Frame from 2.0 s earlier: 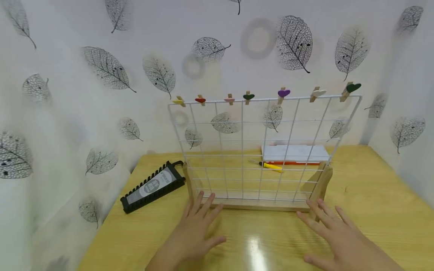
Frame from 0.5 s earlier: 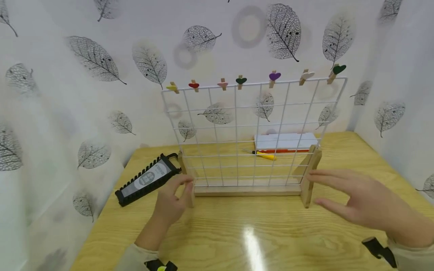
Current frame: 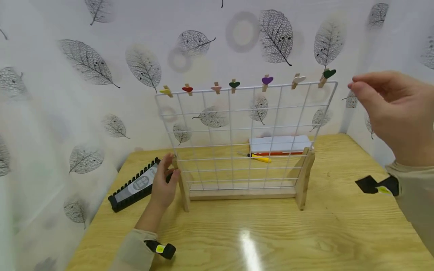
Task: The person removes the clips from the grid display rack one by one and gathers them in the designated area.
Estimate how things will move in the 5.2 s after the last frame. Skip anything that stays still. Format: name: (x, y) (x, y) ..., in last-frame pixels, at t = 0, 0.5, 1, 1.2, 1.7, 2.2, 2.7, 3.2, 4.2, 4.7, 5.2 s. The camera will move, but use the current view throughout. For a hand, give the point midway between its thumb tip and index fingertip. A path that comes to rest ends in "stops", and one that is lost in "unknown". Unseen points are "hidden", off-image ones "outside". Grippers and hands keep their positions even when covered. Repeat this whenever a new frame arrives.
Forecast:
wooden clip with green heart: (327, 77) (326, 78) (325, 77) (324, 78) (325, 78) (324, 78) (334, 71) (345, 75) (330, 110) (317, 131) (309, 146)
left hand: (174, 162) (181, 166) stops
right hand: (352, 83) (330, 72) (328, 73) (327, 73) (327, 72) (326, 70) (337, 63) (351, 64) (333, 104) (318, 125) (310, 140)

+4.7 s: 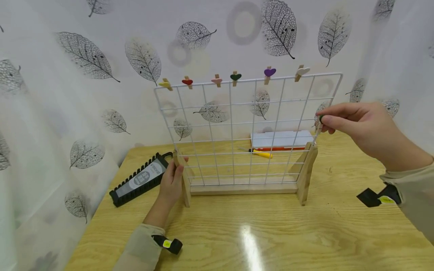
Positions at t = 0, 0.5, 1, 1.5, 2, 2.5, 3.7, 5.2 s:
wooden clip with green heart: (320, 125) (312, 141) (308, 165) (301, 189) (296, 202) (296, 211) (295, 216) (294, 216)
right hand: (321, 119) (313, 134) (307, 159) (301, 183) (295, 199) (295, 208) (292, 209) (307, 140)

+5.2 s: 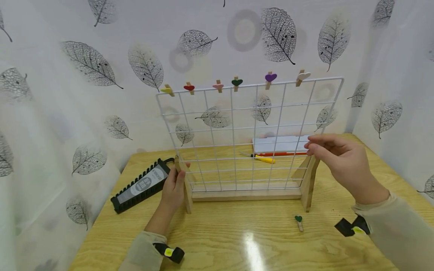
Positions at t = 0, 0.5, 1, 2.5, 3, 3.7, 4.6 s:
wooden clip with white heart: (302, 78) (302, 78) (302, 78) (300, 78) (306, 80) (299, 114) (288, 158)
right hand: (310, 145) (316, 107) (313, 77) (302, 76) (308, 77) (300, 111) (286, 155)

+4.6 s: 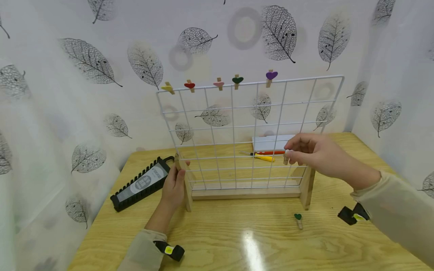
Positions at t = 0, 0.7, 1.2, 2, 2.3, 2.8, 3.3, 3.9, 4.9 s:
wooden clip with white heart: (288, 156) (283, 191) (283, 211) (281, 222) stops
right hand: (286, 154) (283, 190) (281, 211) (280, 220) (280, 220) (274, 194) (279, 155) (289, 116) (267, 74)

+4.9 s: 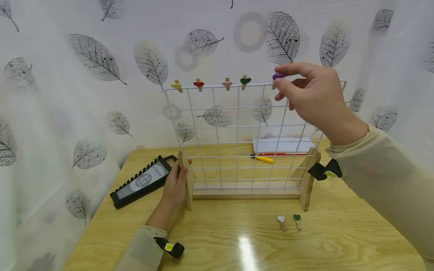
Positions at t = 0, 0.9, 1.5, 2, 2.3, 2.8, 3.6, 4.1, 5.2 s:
wooden clip with purple heart: (277, 80) (278, 82) (281, 80) (280, 104) (278, 121) (272, 152) (265, 196) (263, 217) (264, 222)
right hand: (274, 76) (277, 79) (284, 78) (280, 102) (278, 119) (271, 150) (264, 196) (261, 217) (258, 205)

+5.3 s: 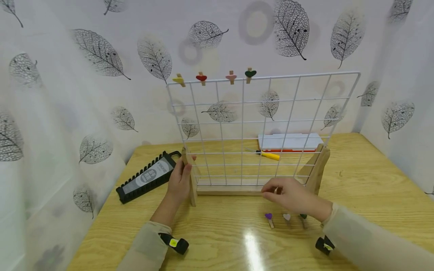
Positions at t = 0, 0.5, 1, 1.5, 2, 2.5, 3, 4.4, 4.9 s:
wooden clip with green heart: (250, 75) (250, 75) (250, 75) (250, 75) (250, 75) (250, 77) (252, 81) (256, 115) (257, 140)
right hand: (262, 195) (265, 166) (270, 136) (270, 105) (253, 76) (246, 77) (249, 83) (255, 114) (257, 139)

